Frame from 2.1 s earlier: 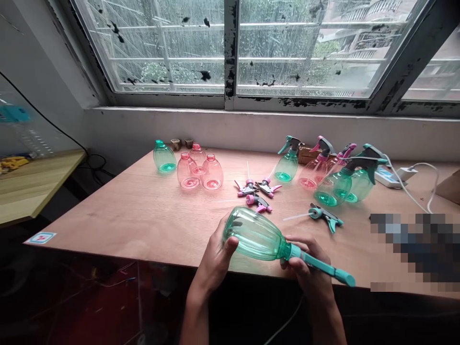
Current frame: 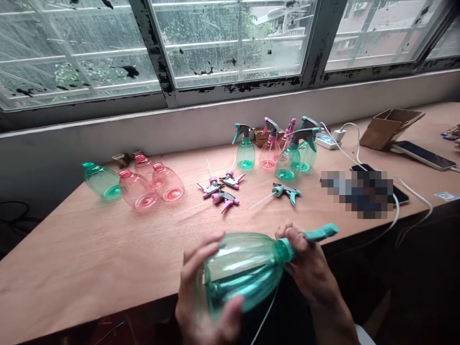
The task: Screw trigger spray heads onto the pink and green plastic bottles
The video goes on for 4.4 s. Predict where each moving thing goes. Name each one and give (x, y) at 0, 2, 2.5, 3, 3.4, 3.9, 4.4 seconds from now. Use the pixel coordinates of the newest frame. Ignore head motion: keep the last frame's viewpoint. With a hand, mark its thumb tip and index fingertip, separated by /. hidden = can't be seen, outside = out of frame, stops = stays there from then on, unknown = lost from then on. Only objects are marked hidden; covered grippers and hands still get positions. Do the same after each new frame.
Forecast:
green bottle with trigger spray head: (248, 268) (257, 160) stops
green plastic bottle: (103, 181) (103, 181) (103, 182) (139, 235) (203, 243) (210, 247) (206, 247)
teal and grey trigger spray head: (286, 192) (286, 193) (284, 205) (290, 201) (293, 199) (292, 201) (271, 224)
left hand: (231, 289)/(213, 248) (88, 170)/(56, 176) (119, 187)/(85, 184) (147, 244)/(117, 229) (186, 251)/(182, 229) (198, 247)/(185, 225) (186, 246)/(183, 229)
right hand: (285, 232)/(282, 241) (288, 198)/(288, 190) (285, 208)/(283, 194) (284, 203)/(287, 196) (286, 202)/(286, 197) (285, 204)/(285, 197) (256, 231)/(259, 215)

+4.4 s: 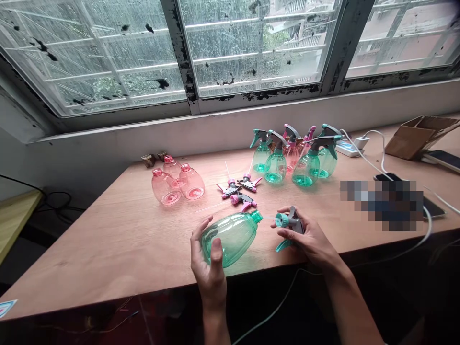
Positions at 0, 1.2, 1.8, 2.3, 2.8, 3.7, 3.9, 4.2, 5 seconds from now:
green plastic bottle: (230, 239) (242, 231) (243, 217) (241, 219) (239, 225) (241, 223) (243, 220) (241, 225) (239, 224)
teal and grey trigger spray head: (290, 223) (290, 230) (287, 229) (289, 230) (285, 233) (286, 233) (287, 230) (286, 233) (284, 233)
left hand: (214, 236)/(210, 222) (237, 236)/(215, 212) (238, 237)/(219, 215) (238, 234)/(220, 217) (235, 235)/(208, 217) (231, 234)/(211, 216) (239, 238)/(207, 213) (230, 233)/(210, 217) (235, 231)/(217, 218)
right hand: (276, 229)/(278, 216) (272, 234)/(274, 221) (268, 231)/(270, 219) (269, 232)/(272, 221) (266, 238)/(267, 227) (268, 235)/(269, 225) (269, 230)/(271, 222) (267, 234)/(269, 226) (265, 236)/(267, 223)

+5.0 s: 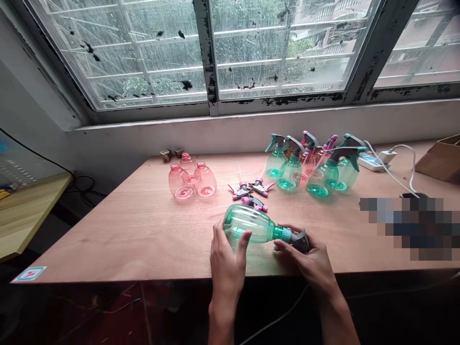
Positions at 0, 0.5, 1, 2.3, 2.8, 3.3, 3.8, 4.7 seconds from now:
teal and grey trigger spray head: (296, 240) (300, 237) (295, 241) (296, 243) (300, 238) (294, 239) (297, 237) (295, 250)
left hand: (245, 231)/(227, 216) (251, 238)/(230, 212) (243, 233)/(222, 213) (243, 235)/(223, 215) (253, 239)/(229, 210) (240, 227)/(226, 218) (250, 235)/(226, 207) (228, 239)/(212, 218)
right hand: (276, 240)/(278, 227) (279, 235)/(282, 225) (274, 243)/(276, 230) (275, 245)/(278, 232) (278, 238)/(280, 227) (274, 241)/(275, 227) (276, 238)/(278, 225) (272, 251)/(273, 239)

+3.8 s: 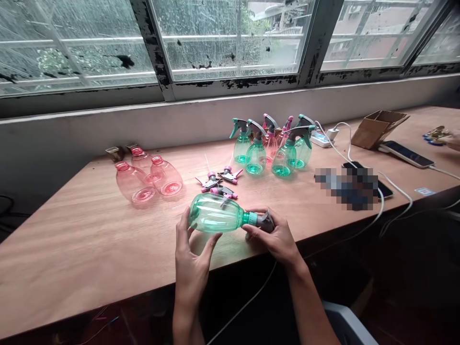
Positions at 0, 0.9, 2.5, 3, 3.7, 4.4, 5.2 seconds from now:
green plastic bottle: (217, 214) (212, 229) (183, 288) (173, 277) (162, 266) (279, 180) (275, 167)
teal and grey trigger spray head: (262, 221) (257, 240) (225, 300) (227, 271) (207, 208) (294, 155) (290, 141)
left hand: (218, 231)/(189, 206) (191, 242)/(174, 221) (124, 277)/(152, 250) unknown
right hand: (243, 227)/(245, 214) (240, 242)/(241, 229) (233, 301)/(227, 263) (237, 258)/(225, 268) (234, 263)/(212, 231) (277, 186)/(291, 174) (228, 220)/(237, 195)

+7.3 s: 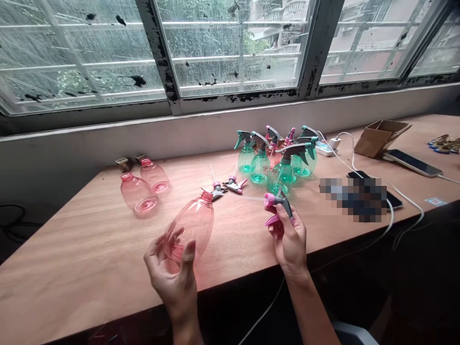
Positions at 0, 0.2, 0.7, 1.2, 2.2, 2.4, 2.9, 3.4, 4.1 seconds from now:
pink plastic bottle: (191, 230) (189, 233) (185, 237) (190, 241) (177, 246) (185, 245) (209, 245) (211, 242) (214, 226)
pink and grey trigger spray head: (277, 203) (277, 204) (274, 206) (258, 224) (273, 213) (266, 216) (259, 237) (264, 236) (258, 237)
left hand: (191, 238)/(166, 234) (181, 237)/(162, 227) (178, 238)/(143, 229) (162, 246)/(156, 227) (146, 262)/(146, 237) (153, 256)/(151, 232) (181, 243)/(183, 220) (185, 241)/(178, 213) (193, 240)/(185, 219)
right hand: (278, 204)/(276, 204) (277, 205)/(275, 205) (274, 206)/(268, 207) (254, 228)/(252, 226) (275, 212)/(267, 214) (267, 215)/(261, 223) (240, 248)/(241, 230) (239, 249)/(238, 235) (238, 240)/(239, 234)

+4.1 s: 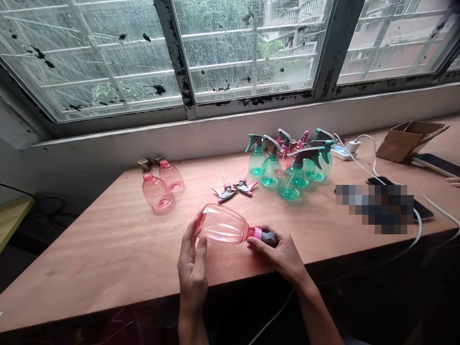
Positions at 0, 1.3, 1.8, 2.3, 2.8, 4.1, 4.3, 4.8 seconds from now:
pink and grey trigger spray head: (266, 237) (268, 235) (264, 242) (270, 236) (268, 239) (264, 240) (258, 244) (262, 240)
left hand: (205, 236)/(198, 216) (219, 238)/(204, 216) (212, 234)/(193, 220) (219, 244)/(200, 220) (213, 238)/(196, 223) (214, 237)/(198, 219) (211, 232)/(196, 219) (215, 237)/(197, 219)
right hand: (247, 240)/(248, 234) (249, 238)/(250, 233) (245, 247)/(248, 234) (253, 239)/(255, 232) (251, 243)/(252, 234) (245, 247)/(249, 235) (242, 253)/(245, 230) (246, 250)/(250, 234)

